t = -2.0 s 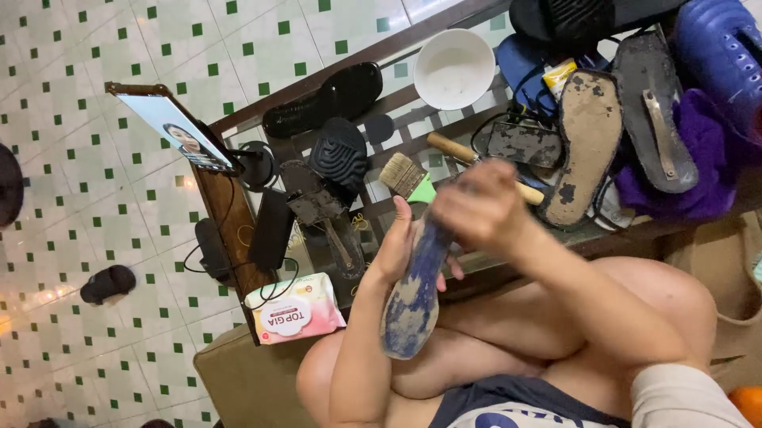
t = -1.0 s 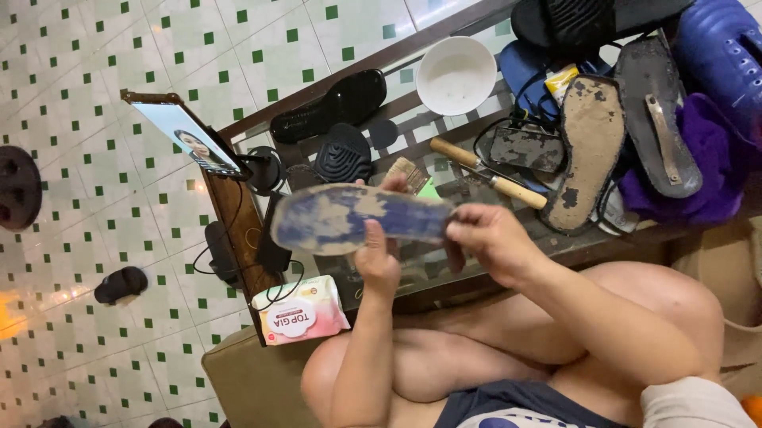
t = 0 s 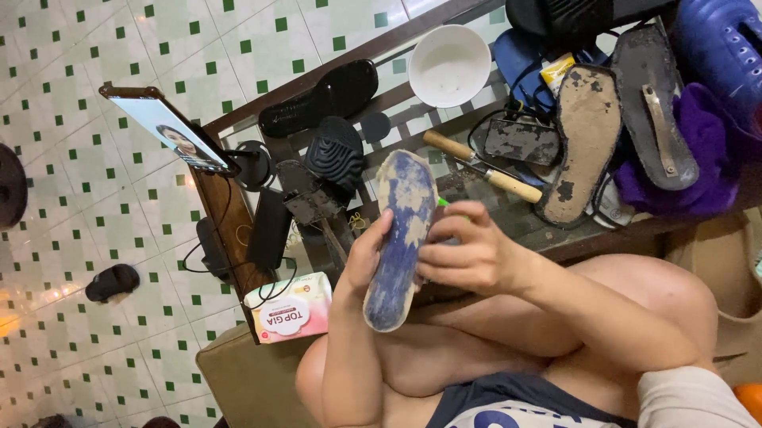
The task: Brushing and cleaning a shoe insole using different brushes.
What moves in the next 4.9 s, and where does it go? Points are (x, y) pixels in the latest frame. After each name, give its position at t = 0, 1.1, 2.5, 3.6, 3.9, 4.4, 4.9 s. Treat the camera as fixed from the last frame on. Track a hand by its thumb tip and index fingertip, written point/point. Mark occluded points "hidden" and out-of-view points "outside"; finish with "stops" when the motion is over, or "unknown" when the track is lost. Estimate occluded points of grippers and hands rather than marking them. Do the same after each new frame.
worn blue and tan insole: (401, 240) (402, 238) (404, 222) (413, 223) (425, 224) (432, 229) (418, 224)
small dark brown sandpaper piece: hidden hidden hidden hidden (448, 204) (446, 182) hidden
left hand: (392, 212)/(426, 238) (388, 219)/(427, 257) (394, 193)/(432, 225) (393, 192)/(442, 216) (405, 192)/(459, 214) (403, 196)/(451, 256) (391, 187)/(431, 255)
right hand: (421, 276)/(423, 273) (428, 254)/(430, 254) (421, 245)/(423, 246) (410, 256)/(413, 261) (419, 248)/(427, 248) (452, 180)/(448, 177) (436, 237)/(436, 239)

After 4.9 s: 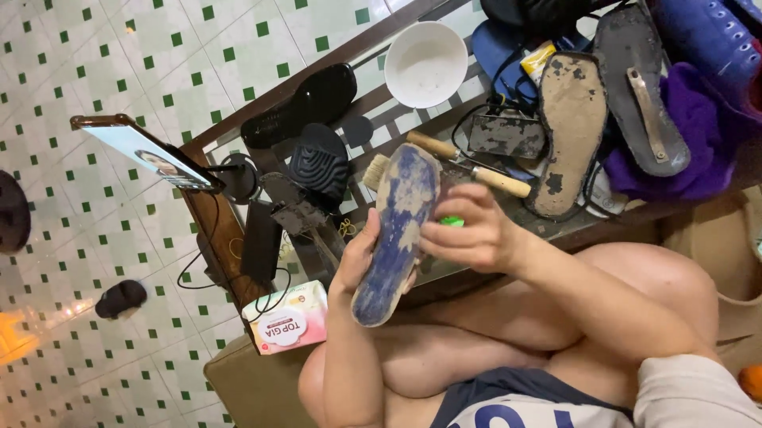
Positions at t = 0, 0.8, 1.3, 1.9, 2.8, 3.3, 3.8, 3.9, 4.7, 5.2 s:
worn blue and tan insole: (399, 234) (404, 236) (397, 239) (402, 231) (431, 195) (415, 231) (401, 238) (407, 246) (420, 244) (424, 251)
small dark brown sandpaper piece: hidden hidden hidden (452, 210) (465, 207) (457, 244) hidden hidden hidden hidden
left hand: (368, 199)/(413, 266) (385, 213)/(431, 252) (380, 216)/(429, 239) (382, 214)/(430, 224) (223, 202)/(130, 216) (410, 221)/(414, 201) (395, 216)/(384, 184) (400, 223)/(396, 188) (413, 222)/(398, 187) (419, 231)/(406, 190)
right hand: (420, 245)/(421, 246) (420, 208)/(415, 213) (446, 153)/(431, 163) (442, 198)/(441, 195) (452, 187)/(447, 186) (434, 232)/(430, 228) (435, 226)/(420, 238) (441, 214)/(426, 225) (449, 195)/(436, 203) (467, 159)/(452, 171)

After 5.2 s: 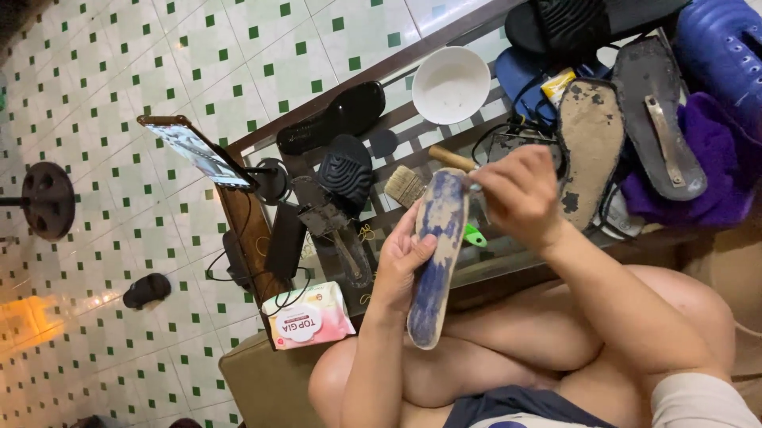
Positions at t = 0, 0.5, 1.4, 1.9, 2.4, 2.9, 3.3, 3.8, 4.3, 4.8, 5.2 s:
worn blue and tan insole: (438, 256) (439, 230) (437, 241) (447, 262) (433, 249) (451, 260) (459, 249) (461, 247) (484, 211) (483, 197) (490, 194)
small dark brown sandpaper piece: hidden (472, 238) (472, 251) (508, 199) (506, 201) (505, 202) (505, 211) hidden hidden hidden hidden
left hand: (434, 236)/(424, 198) (381, 213)/(381, 208) (442, 255)/(429, 215) (446, 285)/(449, 270) (441, 262)/(441, 252) (451, 274)/(456, 254) (459, 274)/(462, 259) (461, 271)/(464, 258) (440, 253)/(451, 250) (431, 249)/(428, 247) (448, 258)/(415, 221)
right hand: (483, 170)/(468, 180) (454, 218)/(455, 219) (453, 236)/(451, 236) (506, 177)/(506, 173) (442, 234)/(448, 227) (494, 174)/(485, 169) (472, 174)/(478, 186) (462, 185)/(478, 198) (524, 140)/(526, 148) (462, 207)/(470, 209) (461, 213)/(464, 201)

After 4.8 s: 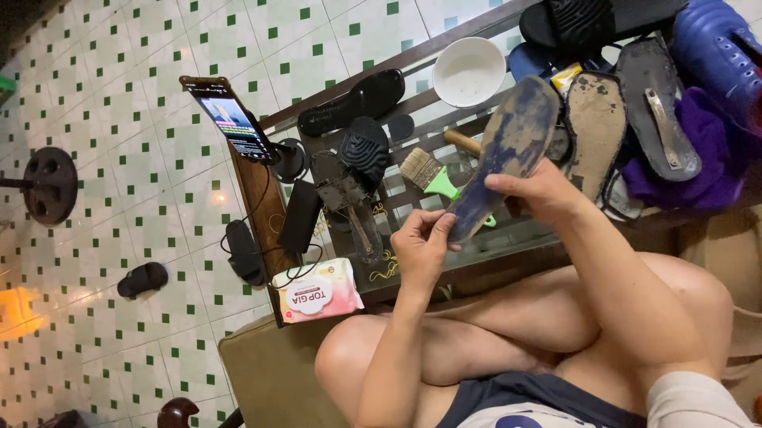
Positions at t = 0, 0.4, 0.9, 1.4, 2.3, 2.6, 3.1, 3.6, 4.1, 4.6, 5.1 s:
worn blue and tan insole: (502, 164) (510, 158) (540, 133) (502, 156) (492, 175) (488, 176) (508, 154) (489, 172) (469, 172) (459, 197) (459, 206)
small dark brown sandpaper piece: hidden hidden hidden hidden hidden hidden hidden hidden (525, 121) (475, 181) (485, 181)
left hand: (450, 215)/(446, 214) (469, 216)/(439, 183) (483, 205)/(455, 175) (484, 211)/(469, 198) (471, 200)/(471, 210) (472, 203)/(466, 214) (467, 202)/(452, 209) (476, 216)/(473, 213) (460, 205)/(456, 210) (444, 205)/(468, 183) (439, 206)/(477, 205)
right hand: (483, 173)/(489, 176) (481, 178)/(484, 169) (502, 154)/(507, 156) (479, 185)/(482, 186) (487, 197)/(484, 200) (489, 202)/(485, 203) (494, 177)/(491, 179) (482, 154)/(486, 169) (528, 133)/(541, 81) (487, 148)/(473, 167) (470, 172)/(478, 165)

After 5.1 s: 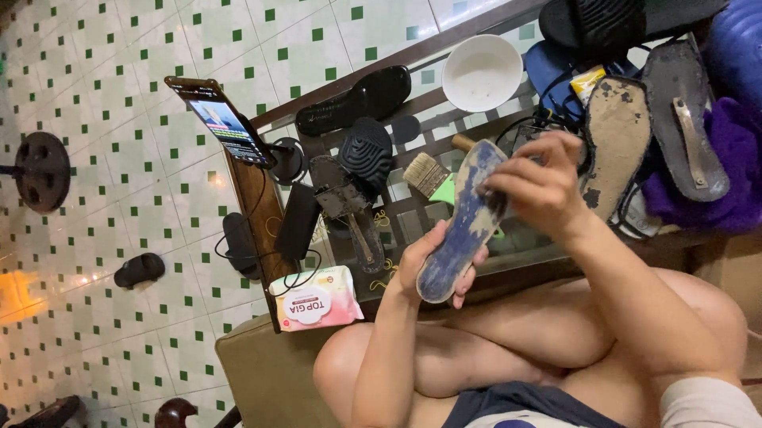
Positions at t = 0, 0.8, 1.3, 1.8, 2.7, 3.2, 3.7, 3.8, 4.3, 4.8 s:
small dark brown sandpaper piece: (494, 202) hidden hidden (492, 206) (492, 208) (492, 191) (483, 217) hidden hidden hidden
left hand: (444, 222)/(484, 222) (438, 221)/(476, 246) (444, 216)/(476, 234) (450, 218)/(484, 227) (446, 219)/(482, 216) (443, 218)/(477, 225) (441, 221)/(478, 230) (433, 221)/(466, 233) (445, 216)/(475, 228) (439, 222)/(473, 213)
right hand: (479, 192)/(487, 183) (452, 263)/(450, 254) (468, 211)/(464, 220) (487, 190)/(480, 190) (482, 198)/(487, 195) (495, 179)/(494, 184) (491, 214)/(484, 211) (447, 274)/(451, 259) (442, 270)/(443, 259) (456, 250)/(451, 251)

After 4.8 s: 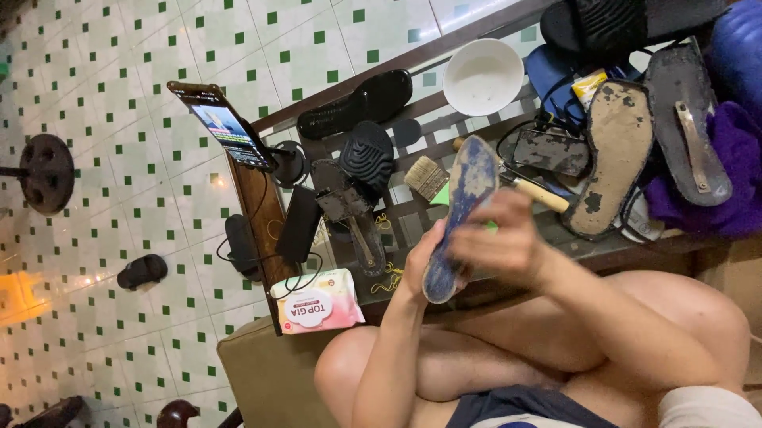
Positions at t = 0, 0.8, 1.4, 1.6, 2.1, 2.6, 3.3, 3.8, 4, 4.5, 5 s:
worn blue and tan insole: (461, 220) (452, 215) (456, 219) (456, 217) (456, 216) (453, 218) (460, 227) (457, 231) (452, 226) (446, 226) (454, 240)
small dark brown sandpaper piece: hidden (464, 227) (477, 209) (474, 212) (467, 221) (477, 207) (491, 190) (490, 179) (485, 190) (470, 219) (471, 231)
left hand: (440, 225)/(474, 216) (436, 217)/(467, 230) (440, 213)/(477, 241) (438, 207)/(464, 227) (435, 211)/(465, 231) (434, 216)/(457, 242) (439, 224)/(476, 238) (436, 232)/(474, 236) (430, 227)/(468, 223) (436, 225)/(459, 200) (443, 235)/(476, 211)
right hand: (456, 254)/(451, 254) (444, 280)/(445, 280) (491, 195)/(480, 200) (452, 261)/(449, 261) (447, 268)/(451, 274) (448, 271)/(449, 250) (484, 172)/(486, 180) (492, 159)/(489, 169) (498, 174)/(492, 176) (486, 207)/(464, 208) (462, 215)/(459, 217)

